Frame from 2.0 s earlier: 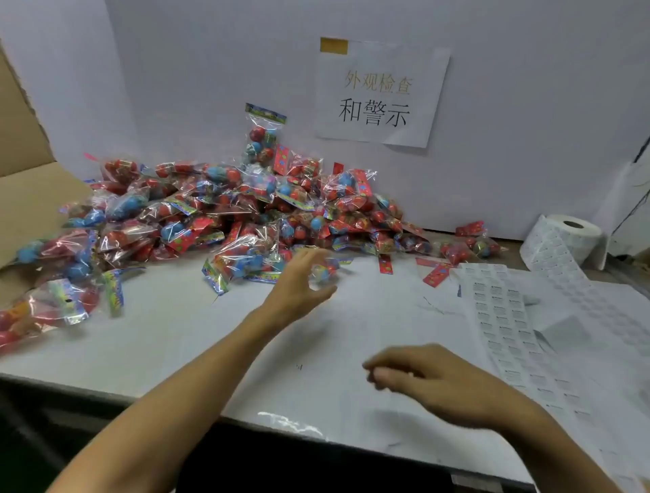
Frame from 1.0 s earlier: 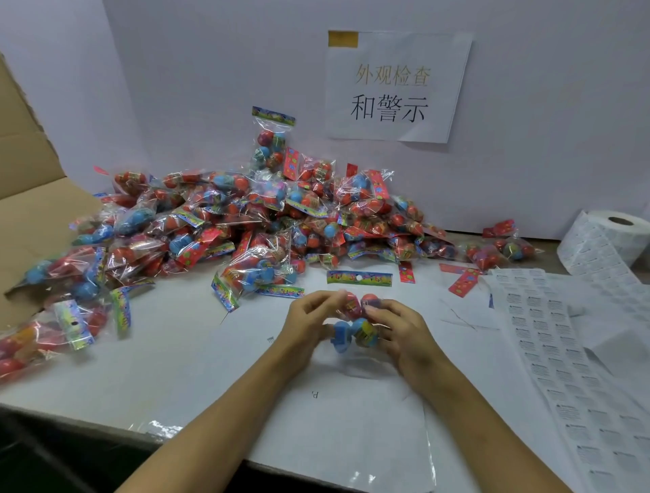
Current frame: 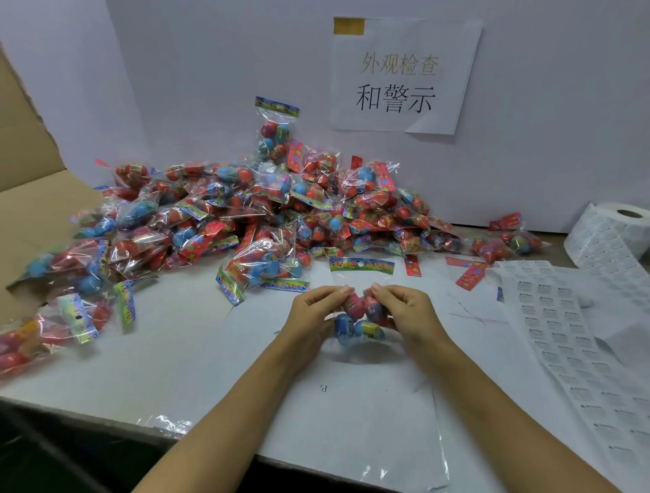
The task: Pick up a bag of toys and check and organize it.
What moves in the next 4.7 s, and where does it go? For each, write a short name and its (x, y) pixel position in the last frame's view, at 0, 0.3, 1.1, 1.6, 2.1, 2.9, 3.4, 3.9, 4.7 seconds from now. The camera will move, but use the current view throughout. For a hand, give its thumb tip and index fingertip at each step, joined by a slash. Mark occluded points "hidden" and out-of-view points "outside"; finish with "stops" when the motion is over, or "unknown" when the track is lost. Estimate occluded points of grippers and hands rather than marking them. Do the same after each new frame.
clear bag of red and blue toy eggs: (361, 313) (363, 317) (368, 315) (371, 302) (365, 310) (365, 312) (359, 300) (358, 317) (366, 296)
left hand: (352, 289)/(359, 294) (352, 292)/(361, 296) (356, 302)/(360, 294) (327, 270)/(360, 291) (352, 293)/(358, 296) (353, 294)/(357, 297) (370, 312)/(354, 290) (355, 290)/(364, 301) (366, 301)/(364, 293)
right hand: (371, 284)/(361, 295) (374, 293)/(367, 302) (381, 289)/(376, 296) (358, 312)/(384, 284) (380, 292)/(372, 296) (381, 291)/(373, 297) (384, 288)/(366, 296) (376, 296)/(371, 303) (375, 297)/(373, 299)

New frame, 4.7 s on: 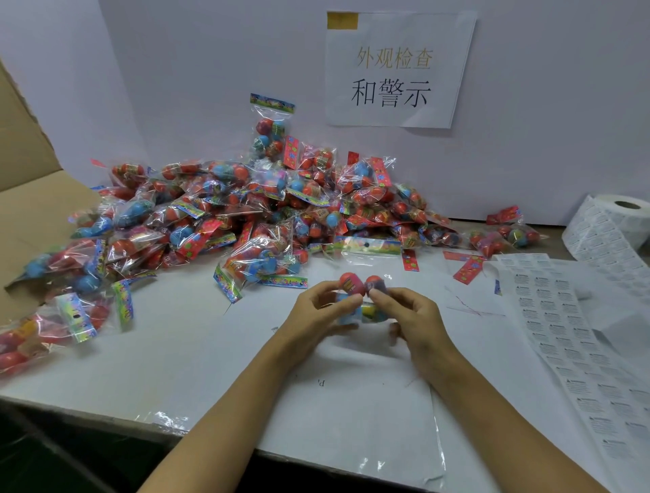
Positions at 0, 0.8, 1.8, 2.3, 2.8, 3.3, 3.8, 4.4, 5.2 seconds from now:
clear bag of red and blue toy eggs: (363, 291) (365, 282) (361, 276) (359, 301) (373, 286) (363, 274) (366, 283) (359, 279) (372, 306)
left hand: (363, 295)/(361, 287) (364, 316)/(365, 302) (345, 308)/(347, 311) (349, 306)/(340, 309) (365, 315)/(379, 301) (363, 299)/(363, 308) (360, 310)/(347, 310) (345, 304)/(349, 308) (354, 288)/(355, 318)
right hand: (372, 291)/(370, 293) (359, 307)/(361, 318) (375, 305)/(382, 316) (373, 306)/(407, 314) (371, 291)/(370, 303) (377, 296)/(360, 288) (361, 311)/(366, 319) (385, 307)/(378, 291) (379, 288)/(372, 298)

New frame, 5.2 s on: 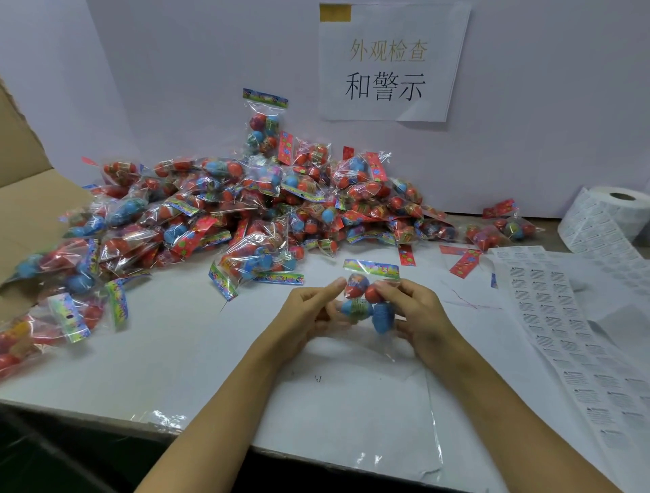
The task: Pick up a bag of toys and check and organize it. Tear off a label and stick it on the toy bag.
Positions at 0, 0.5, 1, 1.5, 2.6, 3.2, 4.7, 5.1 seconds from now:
clear bag of red and blue toy eggs: (368, 301) (361, 327) (359, 330) (354, 324) (329, 296) stops
white strip of warning labels: (554, 325) (554, 325) (554, 325) (554, 325) (454, 332) (465, 337) (466, 344) (467, 345)
small white warning label: hidden hidden hidden hidden (458, 431) (477, 431) (464, 422) (469, 430)
left hand: (349, 283)/(351, 313) (354, 299)/(354, 304) (351, 297)/(322, 260) (335, 283)/(334, 296) (430, 341)/(397, 369) (457, 433)/(437, 351) (460, 419)/(439, 369) (453, 424)/(444, 373)
right hand: (375, 283)/(368, 293) (362, 301)/(362, 310) (361, 300)/(362, 304) (393, 279)/(391, 277) (468, 329)/(449, 317) (478, 324)/(456, 316) (455, 423)/(461, 417) (465, 421)/(467, 432)

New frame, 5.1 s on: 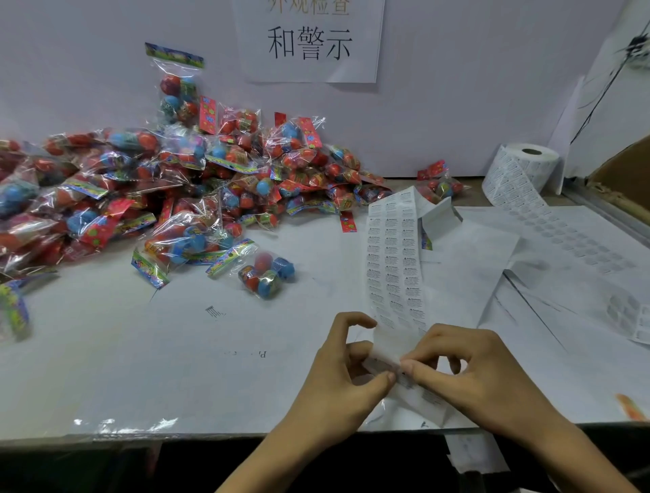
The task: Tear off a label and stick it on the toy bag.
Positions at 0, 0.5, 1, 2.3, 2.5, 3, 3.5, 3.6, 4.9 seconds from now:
clear bag of red and blue toy eggs: (261, 270) (261, 270) (261, 270) (293, 281) (310, 280) (303, 276) (276, 252) (273, 253) (265, 253)
white strip of warning labels: (400, 299) (422, 303) (417, 269) stops
small white warning label: (404, 376) (457, 282) (304, 248) (338, 221) (348, 226) (358, 211) (333, 231) (318, 246) (296, 270)
left hand: (393, 373)/(382, 328) (431, 384)/(414, 360) (299, 246)/(318, 253) (297, 305)/(299, 267) (313, 311)/(306, 245) (299, 265)/(298, 269) (288, 270)/(281, 256) (283, 267)/(275, 253) (299, 273)/(277, 251)
right hand: (401, 369)/(402, 378) (470, 274)/(468, 283) (298, 261)/(307, 233) (303, 252)/(336, 219) (309, 258)/(345, 224) (309, 257)/(355, 208) (337, 234)/(335, 230) (324, 247)/(320, 247) (303, 265)/(307, 269)

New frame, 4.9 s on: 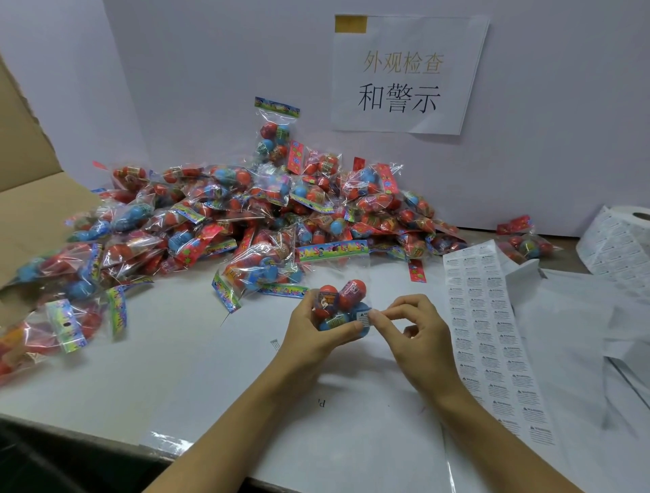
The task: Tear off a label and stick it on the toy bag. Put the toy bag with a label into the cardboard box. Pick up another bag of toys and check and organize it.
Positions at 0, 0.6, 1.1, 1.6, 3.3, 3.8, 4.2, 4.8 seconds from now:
clear bag of red and blue toy eggs: (339, 298) (340, 301) (337, 298) (343, 301) (615, 439) hidden hidden hidden
small white warning label: (365, 318) (362, 322) (359, 316) (363, 324) outside hidden hidden hidden
left hand: (370, 322)/(346, 295) (359, 314)/(351, 300) (352, 306)/(350, 297) (369, 328)/(355, 300) (549, 464)/(565, 423) (529, 423)/(536, 396) (382, 338)/(387, 332) (309, 311)/(306, 290)
right hand: (372, 314)/(376, 319) (371, 314)/(372, 326) (369, 321)/(365, 320) (372, 314)/(372, 328) (642, 428)/outside outside (399, 315)/(397, 317) (346, 329)/(345, 324)

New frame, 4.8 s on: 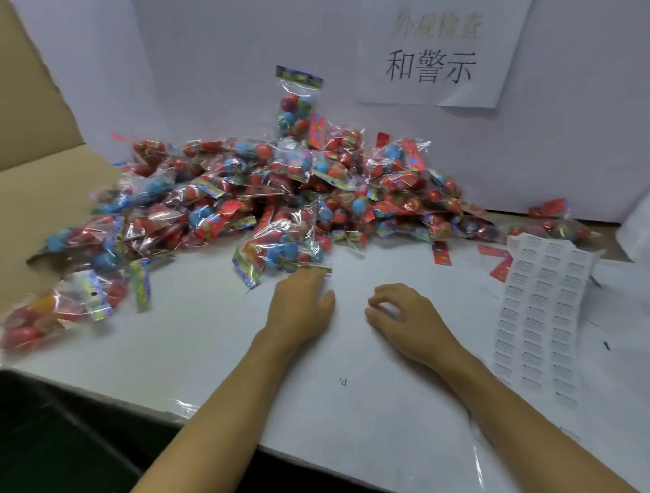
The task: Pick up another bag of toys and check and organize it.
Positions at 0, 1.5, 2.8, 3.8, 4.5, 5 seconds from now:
clear bag of red and blue toy eggs: (292, 230) (383, 291) (381, 301) (380, 279) (385, 273) (397, 281)
left hand: (330, 290)/(326, 269) (375, 293)/(380, 285) (370, 276)/(374, 289) (376, 293)/(372, 283) (379, 286)/(380, 268) (381, 293)/(386, 286)
right hand: (368, 310)/(366, 305) (413, 264)/(407, 272) (390, 282)/(382, 290) (388, 278)/(381, 281) (407, 266)/(381, 282) (397, 273)/(379, 279)

